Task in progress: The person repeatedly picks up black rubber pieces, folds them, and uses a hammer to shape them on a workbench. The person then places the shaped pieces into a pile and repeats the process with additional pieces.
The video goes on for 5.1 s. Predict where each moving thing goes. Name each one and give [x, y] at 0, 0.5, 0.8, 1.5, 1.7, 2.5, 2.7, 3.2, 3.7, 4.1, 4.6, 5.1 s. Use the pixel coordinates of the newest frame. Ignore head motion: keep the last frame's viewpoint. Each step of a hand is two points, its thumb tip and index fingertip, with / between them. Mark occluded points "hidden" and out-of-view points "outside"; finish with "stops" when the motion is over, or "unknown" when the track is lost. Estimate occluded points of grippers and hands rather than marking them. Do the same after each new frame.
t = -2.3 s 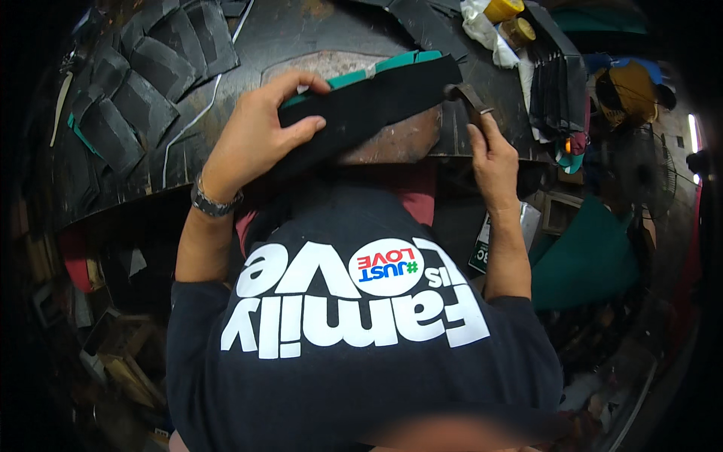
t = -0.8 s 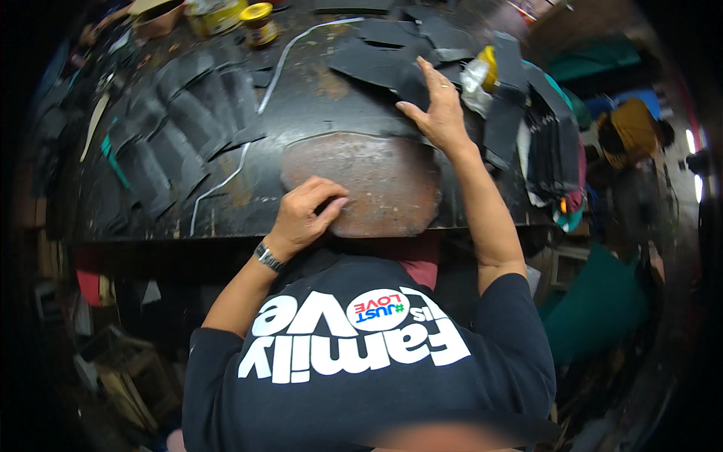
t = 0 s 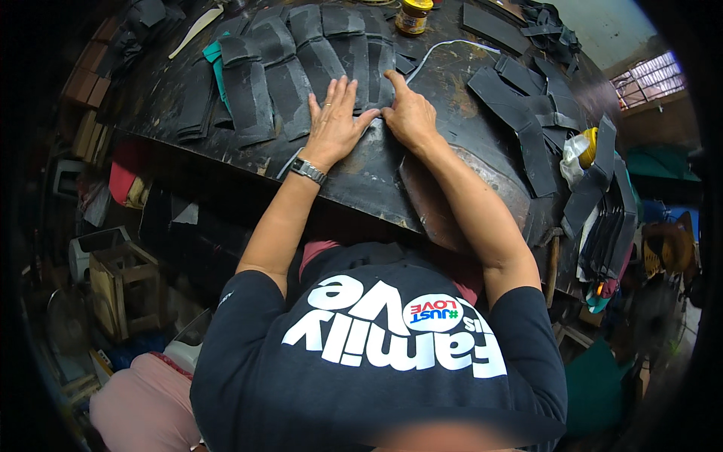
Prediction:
dark gray glued strip: [381, 59] [434, 51] [446, 159] [469, 194] [472, 193] [456, 197] [467, 185] stops
black rubber piece with green backing: [520, 119] [520, 119] [520, 119] [520, 119] [520, 119] [524, 116] [527, 132] [461, 225] [460, 224] [465, 214] stops
left hand: [375, 110]/[352, 80] [375, 112]/[352, 79] [355, 95]/[346, 64] [463, 225]/[489, 179] [460, 223]/[486, 178] [459, 227]/[474, 180] [468, 219]/[478, 169] [454, 209]/[453, 195] [457, 200]/[450, 189] [455, 186]/[451, 176] [449, 192]/[442, 182] [451, 194]/[444, 183]
right hand: [386, 109]/[389, 72] [481, 81]/[482, 52] [516, 221]/[512, 187] [485, 233]/[504, 208] [456, 241]/[481, 212] [520, 141]/[554, 118] [549, 139]/[586, 122] [472, 263]/[498, 186] [486, 214]/[494, 210] [486, 201]/[495, 200] [483, 206]/[491, 199] [481, 208]/[490, 201]

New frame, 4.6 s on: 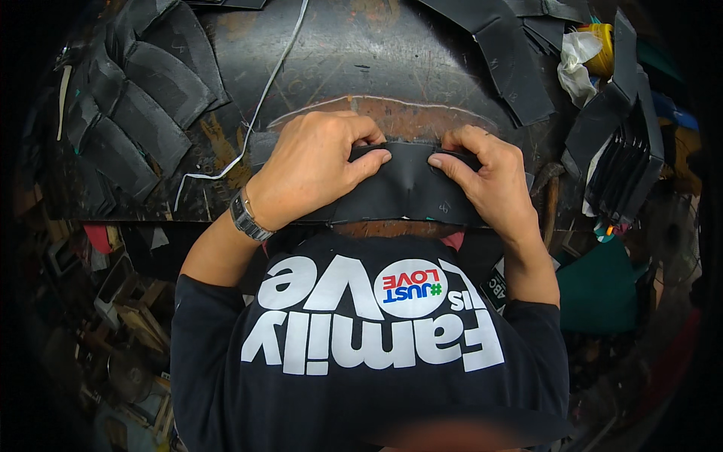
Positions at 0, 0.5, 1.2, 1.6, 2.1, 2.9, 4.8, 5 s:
dark gray glued strip: [404, 142] [404, 142] [411, 174] [395, 178] hidden hidden hidden hidden
black rubber piece with green backing: [404, 183] [404, 182] [387, 217] [365, 222] [349, 221] [351, 216] [359, 207] [356, 208]
left hand: [380, 157]/[368, 142] [383, 159]/[370, 145] [395, 185]/[416, 141] [361, 199]/[382, 162] [357, 198]/[395, 155] [360, 190]/[396, 144] [346, 194]/[370, 168] [347, 192]/[367, 170]
right hand: [438, 161]/[450, 147] [436, 161]/[449, 148] [421, 185]/[437, 155] [440, 202]/[429, 147] [429, 192]/[416, 123] [416, 168]/[405, 100] [439, 126]/[435, 85] [440, 128]/[453, 77]

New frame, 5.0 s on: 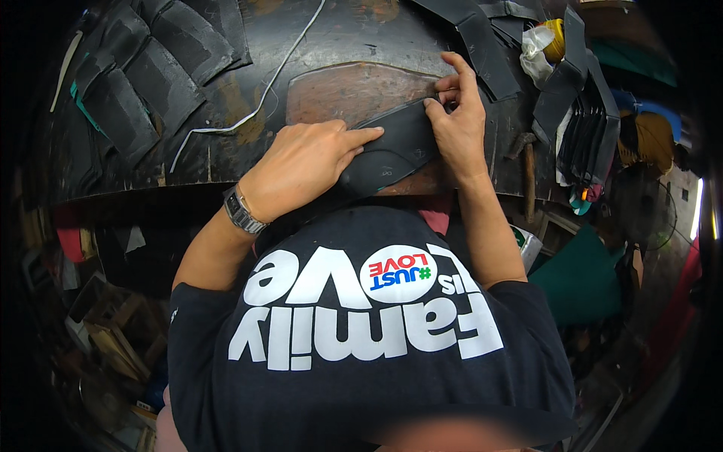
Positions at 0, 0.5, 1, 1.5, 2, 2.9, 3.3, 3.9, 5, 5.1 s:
dark gray glued strip: hidden hidden hidden hidden [396, 63] [438, 57] [436, 77] hidden hidden hidden
black rubber piece with green backing: [361, 167] [360, 168] [396, 138] [417, 141] [413, 151] [411, 138] [410, 143] [400, 149] stops
left hand: [353, 152]/[371, 133] [358, 145]/[378, 114] [367, 136]/[364, 110] [401, 120]/[394, 84] [374, 121]/[370, 98] [400, 124]/[409, 111] [395, 125]/[401, 108] [384, 110]/[390, 92] [380, 89]/[378, 85] [372, 78]/[367, 77]
right hand: [430, 101]/[441, 58] [401, 151]/[429, 97] [420, 168]/[418, 130] [462, 91]/[428, 78] [433, 65]/[408, 69] [459, 71]/[433, 62] [446, 140]/[467, 78] [432, 155]/[467, 80] [437, 132]/[464, 50] [430, 136]/[453, 53]

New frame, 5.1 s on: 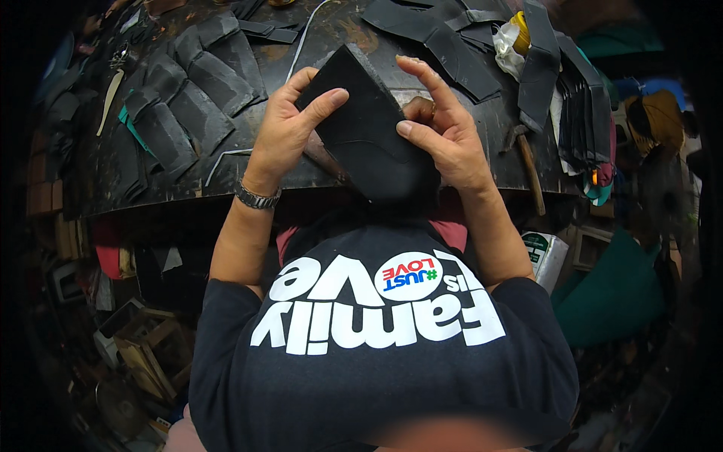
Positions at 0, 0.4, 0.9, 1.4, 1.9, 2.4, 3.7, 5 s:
wooden-handled hammer: [529, 164] [529, 164] [529, 164] [529, 164] [529, 164] [529, 164] [460, 149] [465, 114]
black rubber piece with green backing: [378, 144] [373, 147] [365, 153] [355, 156] [337, 148] [380, 139] [360, 151] [359, 152]
left hand: [341, 89]/[341, 91] [342, 93]/[333, 95] [334, 92]/[328, 82] [321, 90]/[314, 86] [296, 88]/[309, 46] [296, 175]/[313, 165] [344, 133]/[351, 107] [332, 140]/[340, 113]
right hand: [399, 127]/[402, 58] [390, 130]/[391, 61] [374, 121]/[371, 59] [366, 128]/[358, 70] [372, 200]/[352, 159] [379, 184]/[372, 137] [441, 176]/[445, 141] [463, 131]/[466, 105]

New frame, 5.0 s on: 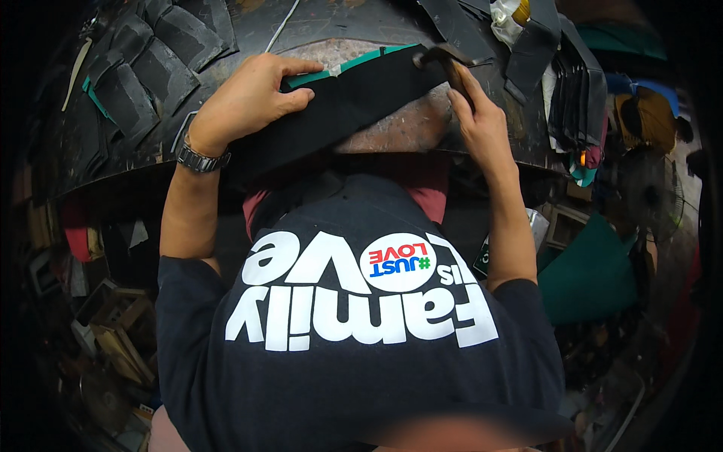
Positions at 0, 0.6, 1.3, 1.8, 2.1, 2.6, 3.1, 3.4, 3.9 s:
wooden-handled hammer: [455, 77] [450, 106] [448, 127] [395, 122] [376, 99] [413, 105] [478, 97] [428, 108] [464, 115]
black rubber piece with green backing: [337, 107] [402, 81] [434, 83] [434, 81] [437, 80] [436, 77] [417, 86] [383, 96] [353, 111]
left hand: [307, 93]/[319, 65] [379, 70]/[392, 47] [408, 71]/[417, 46] [334, 63]/[344, 34] [314, 108]/[319, 88] [339, 81]/[331, 64] [369, 93]/[373, 54] [320, 111]/[332, 67] [302, 123]/[318, 84]
right hand: [453, 94]/[458, 68] [457, 120]/[468, 87] [440, 146]/[443, 118] [395, 143]/[394, 106] [380, 121]/[377, 80] [405, 127]/[412, 99] [474, 126]/[488, 94] [432, 135]/[434, 105] [448, 141]/[456, 108]

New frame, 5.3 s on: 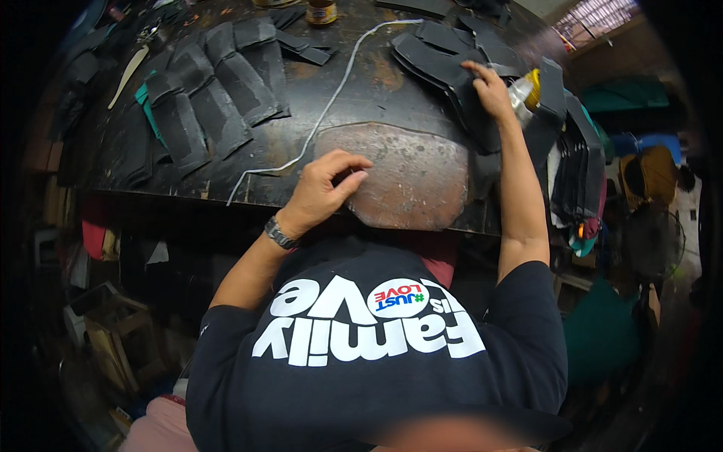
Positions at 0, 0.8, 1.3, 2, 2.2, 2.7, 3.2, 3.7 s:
dark gray glued strip: [264, 62] [264, 62] [273, 45] [292, 38] [299, 28] [402, 174] [410, 176] [411, 182]
dark gray glued strip: [239, 79] [239, 79] [242, 69] [253, 58] [260, 61] [273, 68] stops
left hand: [360, 177]/[364, 164] [303, 126]/[301, 114] [295, 116]/[270, 88] [302, 104]/[287, 72] [305, 109]/[291, 80] [238, 79]/[245, 65] [376, 194]/[402, 164] [396, 211]/[414, 169]
right hand: [475, 81]/[462, 64] [317, 74]/[312, 43] [296, 46]/[296, 21] [305, 39]/[316, 10] [320, 9]/outside [445, 175]/[422, 156] [437, 169]/[423, 142] [450, 112]/[484, 71]

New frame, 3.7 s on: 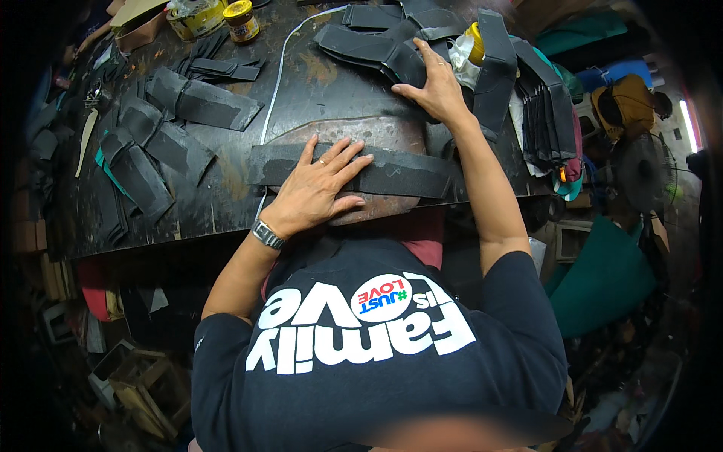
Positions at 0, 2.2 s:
left hand: [361, 202]/[368, 156] [344, 179]/[353, 168]
right hand: [393, 89]/[417, 39] [478, 81]/[521, 68]

